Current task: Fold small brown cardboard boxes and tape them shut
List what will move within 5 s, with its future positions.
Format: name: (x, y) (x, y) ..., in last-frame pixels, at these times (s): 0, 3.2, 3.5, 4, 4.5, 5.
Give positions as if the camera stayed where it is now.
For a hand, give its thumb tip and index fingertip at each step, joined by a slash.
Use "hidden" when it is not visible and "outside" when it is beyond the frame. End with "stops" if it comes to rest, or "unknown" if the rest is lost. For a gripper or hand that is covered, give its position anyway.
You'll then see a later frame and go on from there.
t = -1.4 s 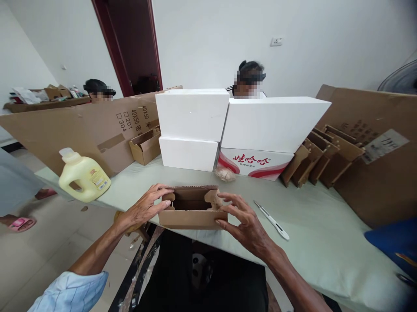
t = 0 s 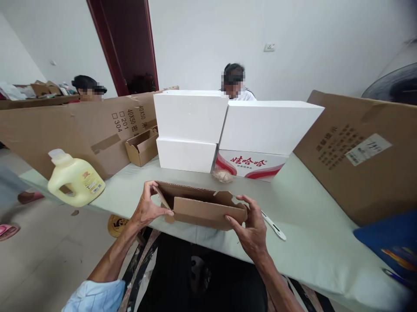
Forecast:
small brown cardboard box: (199, 206) hidden hidden (291, 168) stops
small brown cardboard box: (142, 147) (142, 147) (142, 147) (143, 148) (145, 178) (190, 210)
left hand: (174, 211)/(157, 186) (170, 202)/(170, 197) (145, 154)/(140, 143) (140, 153)/(137, 152) (123, 185)/(126, 188) (161, 210)/(159, 218)

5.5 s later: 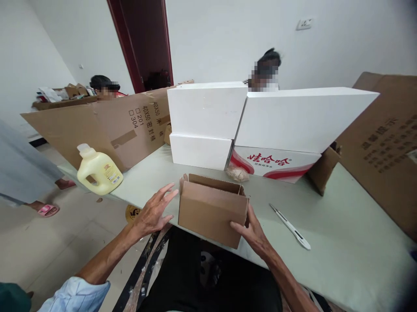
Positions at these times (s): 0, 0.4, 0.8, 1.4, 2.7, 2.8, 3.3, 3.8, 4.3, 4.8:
small brown cardboard box: (212, 211) (216, 214) (213, 220) (210, 207) (202, 205) stops
white utility knife: (292, 229) (292, 229) (292, 229) (279, 219) (209, 199) (208, 199) (208, 198) (206, 198) (220, 196) (267, 220)
left hand: (171, 214)/(179, 193) (176, 229)/(190, 216) (175, 237)/(185, 196) (182, 226)/(186, 192) (185, 228)/(187, 204) (185, 229)/(187, 204) (185, 230)/(187, 206) (184, 230)/(187, 206) (180, 226)/(183, 204) (178, 226)/(182, 201)
right hand: (231, 218)/(240, 194) (241, 205)/(228, 211) (244, 213)/(230, 222) (283, 222)/(285, 228) (215, 194)/(218, 200) (215, 194)/(217, 198) (214, 194)/(217, 196) (211, 194)/(216, 197) (228, 188)/(230, 197) (269, 220)/(266, 218)

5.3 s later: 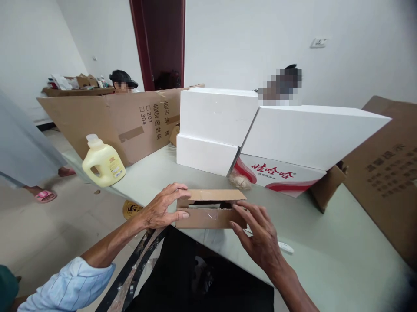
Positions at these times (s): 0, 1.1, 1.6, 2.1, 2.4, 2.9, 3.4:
left hand: (186, 214)/(192, 197) (199, 194)/(207, 194) (192, 188)/(201, 193) (178, 213)/(192, 196) (173, 217)/(187, 196) (182, 206)/(173, 184) (183, 187)/(175, 174)
right hand: (233, 219)/(232, 207) (220, 217)/(223, 210) (224, 226)/(231, 234) (222, 220)/(230, 222) (238, 221)/(240, 209) (238, 218)/(260, 194) (232, 216)/(230, 215)

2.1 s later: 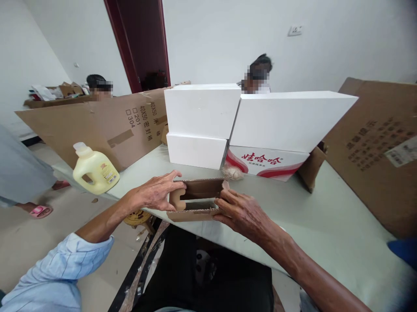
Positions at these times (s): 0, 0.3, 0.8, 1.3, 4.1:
small brown cardboard box: (197, 200) (203, 198) (204, 195) (202, 196) (334, 168)
left hand: (173, 208)/(184, 191) (168, 213)/(179, 191) (176, 201)/(165, 181) (175, 184)/(168, 172) (191, 212)/(187, 213)
right hand: (214, 210)/(221, 210) (228, 209)/(230, 197) (229, 206)/(248, 181) (224, 205)/(223, 205) (329, 188)/(330, 188)

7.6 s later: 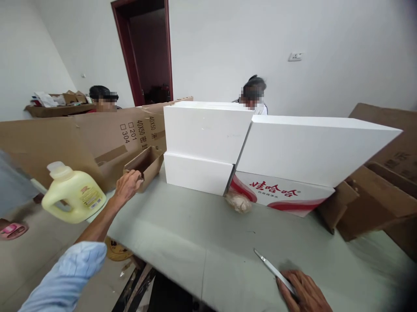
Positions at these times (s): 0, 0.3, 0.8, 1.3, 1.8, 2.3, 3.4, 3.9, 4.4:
small brown cardboard box: (144, 167) (139, 193) (187, 237) (189, 270) (196, 252) (211, 267) (199, 251) (195, 262) (193, 258)
strip of clear tape: hidden hidden hidden hidden hidden hidden hidden (197, 242) (199, 253)
left hand: (141, 179)/(141, 179) (130, 219)/(132, 220) (149, 273)/(149, 283) (128, 284)/(130, 291) (138, 269)/(144, 238) (155, 283)/(173, 264) (179, 250)/(177, 223) (173, 241)/(184, 223) (162, 281)/(178, 237)
right hand: (280, 280)/(279, 275) (279, 277)/(279, 273) (261, 275)/(263, 250) (215, 300)/(226, 242) (219, 292)/(233, 235) (242, 240)/(230, 247) (240, 262)/(234, 245) (230, 269)/(232, 240) (235, 262)/(236, 258)

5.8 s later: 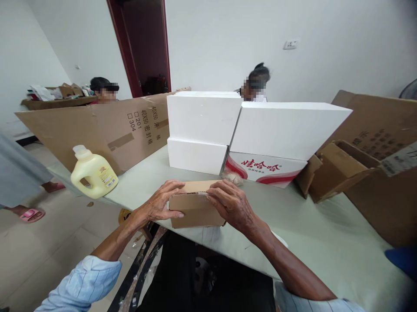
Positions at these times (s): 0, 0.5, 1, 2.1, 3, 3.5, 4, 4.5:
strip of clear tape: (203, 193) (203, 193) (205, 193) (204, 204) (209, 232) (254, 187) (234, 175) (231, 175)
left hand: (183, 216)/(188, 195) (183, 215)/(188, 195) (183, 215)/(188, 194) (187, 209)/(191, 194) (186, 206)/(190, 192) (177, 217)/(185, 201) (177, 212)/(186, 198) (178, 213)/(186, 198)
right hand: (209, 194)/(206, 197) (206, 194)/(204, 192) (211, 201)/(208, 189) (215, 207)/(207, 208) (222, 232)/(211, 233) (261, 188)/(259, 193) (237, 174)/(237, 177) (233, 172)/(235, 175)

